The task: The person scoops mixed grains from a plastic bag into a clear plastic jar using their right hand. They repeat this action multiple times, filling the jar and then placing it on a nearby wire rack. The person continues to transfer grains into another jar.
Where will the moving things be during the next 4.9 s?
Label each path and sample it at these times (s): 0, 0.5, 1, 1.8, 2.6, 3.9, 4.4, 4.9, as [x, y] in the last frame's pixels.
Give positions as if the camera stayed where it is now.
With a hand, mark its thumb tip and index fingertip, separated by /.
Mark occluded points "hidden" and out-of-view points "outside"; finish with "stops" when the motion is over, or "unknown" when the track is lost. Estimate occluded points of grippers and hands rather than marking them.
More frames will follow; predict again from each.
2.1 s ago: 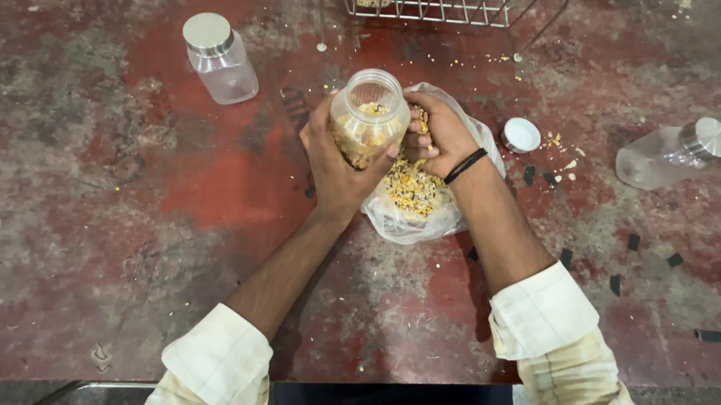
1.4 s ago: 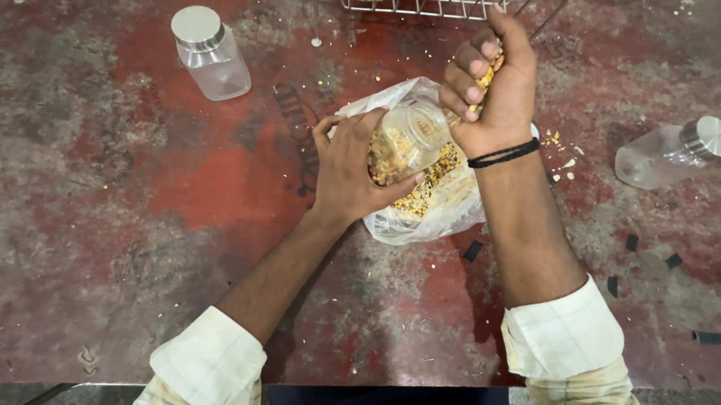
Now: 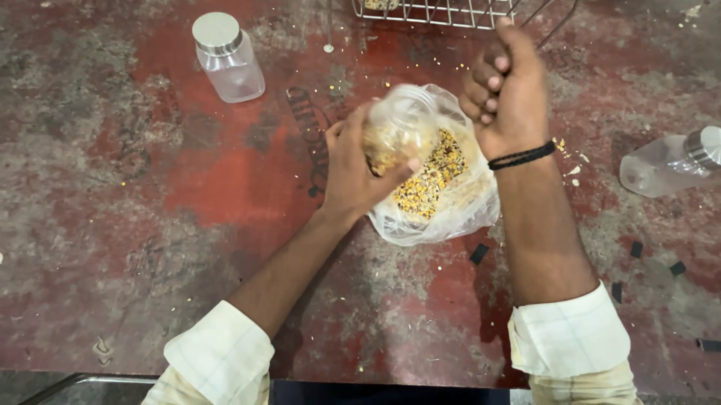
clear plastic jar with grains: [399, 132] [370, 120] [368, 120] [380, 123] [380, 125] [422, 150] stops
left hand: [416, 168]/[369, 104] [393, 143]/[342, 93] [392, 142]/[335, 96] [402, 150]/[350, 94] [401, 152]/[350, 98] [433, 184]/[404, 118] stops
right hand: [507, 24]/[506, 69] [454, 152]/[438, 136] [396, 165]/[401, 138] [400, 161]/[411, 152] [407, 165]/[414, 156] [501, 51]/[508, 81] [504, 44]/[492, 80] [496, 41]/[488, 89]

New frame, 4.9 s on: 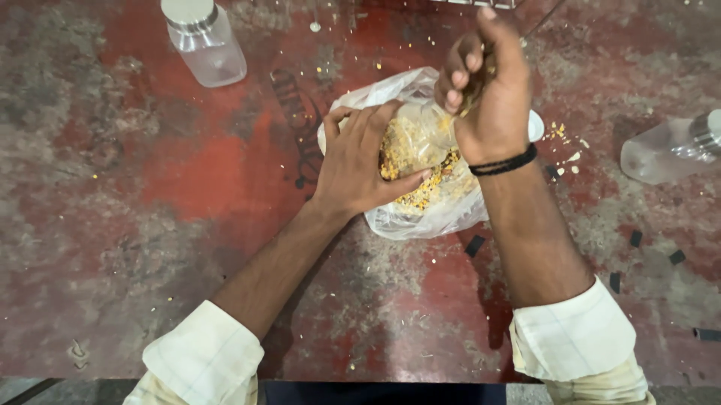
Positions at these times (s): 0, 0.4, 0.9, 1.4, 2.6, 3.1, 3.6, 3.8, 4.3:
clear plastic jar with grains: [416, 139] [393, 117] [351, 99] [350, 101] [352, 106] [361, 108] [383, 118] [413, 143] [417, 149]
left hand: [426, 176]/[395, 102] [409, 152]/[371, 86] [372, 126]/[309, 73] [371, 130]/[314, 79] [373, 131]/[318, 77] [383, 135]/[328, 74] [403, 154]/[354, 86] [423, 182]/[393, 108] [429, 186]/[401, 112]
right hand: [496, 12]/[486, 68] [518, 0]/[522, 48] [414, 144]/[393, 125] [445, 153]/[417, 138] [406, 109]/[408, 130] [415, 93]/[413, 111] [470, 44]/[484, 71] [526, 16]/[526, 53] [516, 24]/[498, 76]

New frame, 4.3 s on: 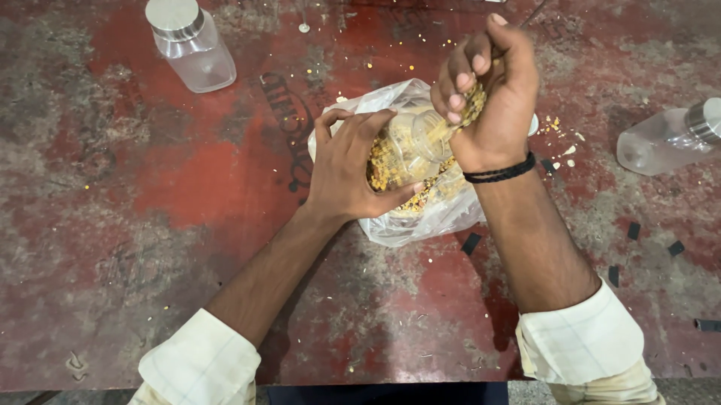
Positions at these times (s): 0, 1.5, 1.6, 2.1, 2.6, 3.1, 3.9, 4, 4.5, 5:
clear plastic jar with grains: [408, 150] [348, 108] [352, 113] [396, 139] [407, 157] [399, 148] [398, 152] [396, 160] [397, 180] [374, 133]
silver jar lid with white lining: [533, 124] [533, 124] [529, 124] [516, 124] [441, 133] [426, 125] [425, 137] [427, 149] [434, 179] [393, 116]
left hand: [421, 186]/[390, 113] [373, 134]/[313, 82] [376, 140]/[315, 83] [410, 177]/[366, 101] [418, 194]/[389, 111] [415, 185]/[377, 106] [418, 192]/[384, 110] [416, 201]/[389, 116] [412, 209]/[405, 132] [399, 166]/[363, 84]
right hand: [502, 20]/[487, 74] [434, 146]/[411, 123] [476, 129]/[455, 97] [505, 142]/[522, 108] [436, 167]/[449, 127] [417, 173]/[435, 123] [429, 169]/[466, 103] [431, 184]/[451, 109] [414, 194]/[445, 144] [391, 156]/[413, 74]

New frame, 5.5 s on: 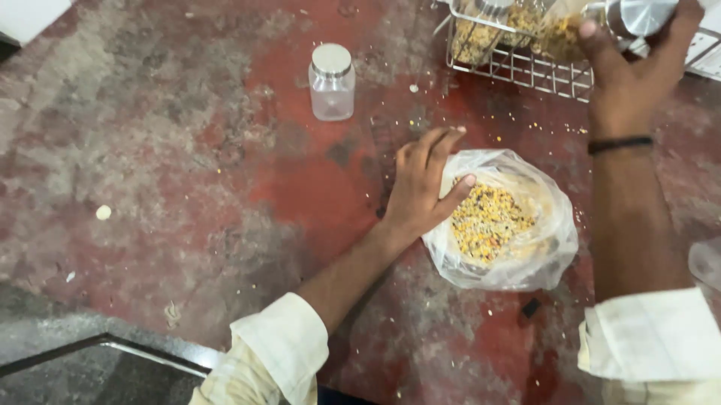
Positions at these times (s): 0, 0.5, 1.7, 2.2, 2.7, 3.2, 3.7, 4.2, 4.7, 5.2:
clear plastic jar with grains: [589, 27] [568, 27] [574, 40] stops
silver jar lid with white lining: [647, 13] outside hidden hidden hidden hidden hidden outside outside hidden
empty clear plastic jar: [707, 263] [707, 263] [707, 263] [707, 263] [716, 207] [546, 202] [536, 194] [512, 210] [498, 219] [516, 198]
silver jar lid with white lining: hidden hidden hidden hidden outside [574, 176] [564, 209] [543, 230] [538, 228] [543, 222]
left hand: [472, 180]/[457, 131] [464, 179]/[457, 136] [469, 178]/[463, 139] [473, 186]/[475, 154] [485, 201]/[490, 163] [490, 249]/[512, 181] [483, 210]/[510, 176] [475, 230]/[511, 183] [465, 244]/[498, 185] [483, 197]/[514, 183]
right hand: [585, 55]/outside [529, 34]/[559, 9] [553, 107]/[579, 78] outside outside/[714, 190] [545, 193]/[567, 160] [528, 212]/[561, 179] [495, 244]/[541, 200] [485, 260]/[506, 217] [551, 221]/[533, 188]

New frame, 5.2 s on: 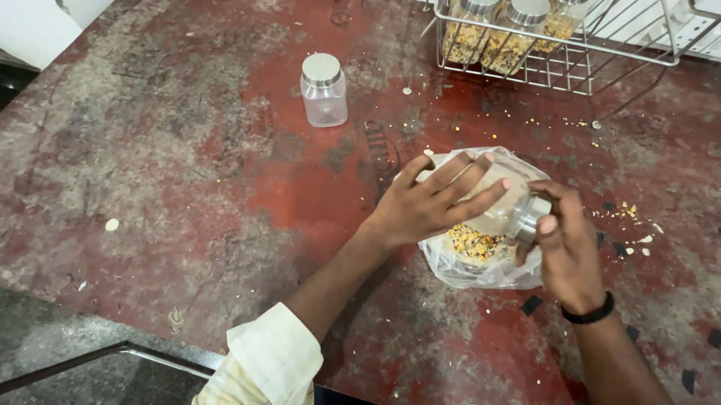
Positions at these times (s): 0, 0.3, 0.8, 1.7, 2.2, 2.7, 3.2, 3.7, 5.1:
empty clear plastic jar: [493, 200] [492, 195] [438, 151] [464, 190] [434, 166] [430, 163] [447, 171] [442, 162] [396, 108]
silver jar lid with white lining: [535, 220] [538, 209] [625, 176] [605, 204] [596, 218] stops
plastic bag of mixed grains: [481, 223] [481, 223] [481, 223] [481, 223] [489, 201] [495, 199] [502, 229] [476, 219] [470, 209]
left hand: [477, 197]/[506, 181] [483, 193]/[509, 179] [458, 184]/[418, 125] [465, 232]/[452, 151] [448, 205]/[424, 133] [451, 201]/[417, 132] [463, 213]/[434, 138] [446, 198]/[418, 127] [409, 131]/[384, 109]
right hand: [545, 219]/[529, 185] [510, 220]/[536, 184] [606, 192]/[662, 179] [529, 216]/[557, 183] [566, 169]/[567, 150] [590, 157]/[649, 101] [512, 283]/[483, 214] [493, 261]/[480, 188] [563, 170]/[560, 163]

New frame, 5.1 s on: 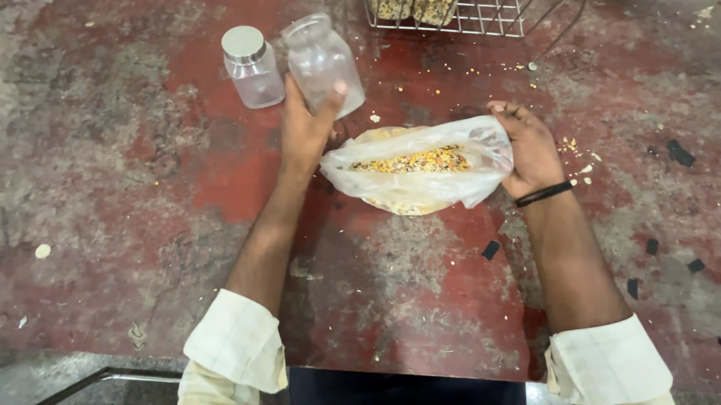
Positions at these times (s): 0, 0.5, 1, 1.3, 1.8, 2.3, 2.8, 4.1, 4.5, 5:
empty clear plastic jar: [323, 68] [338, 94] [328, 104] stops
plastic bag of mixed grains: [416, 164] [415, 169] [417, 161] [418, 156] [420, 149] [421, 165] [431, 155] [446, 184] [440, 167] [437, 177]
left hand: [339, 90]/[315, 72] [357, 123]/[299, 74] [443, 134]/[444, 84] [473, 100]/[461, 100] [470, 60]/[448, 53] [445, 258]/[446, 232] [356, 126]/[365, 120] [416, 188]/[404, 147] [394, 103]/[403, 79] [383, 189]/[391, 173]
right hand: [495, 112]/[492, 106] [494, 115]/[479, 114] [476, 131]/[492, 91] [500, 106]/[532, 87] [505, 128]/[496, 116] [493, 136]/[491, 124] [518, 121]/[517, 112] [483, 153]/[498, 130] [477, 223]/[467, 206] [456, 229]/[458, 136]

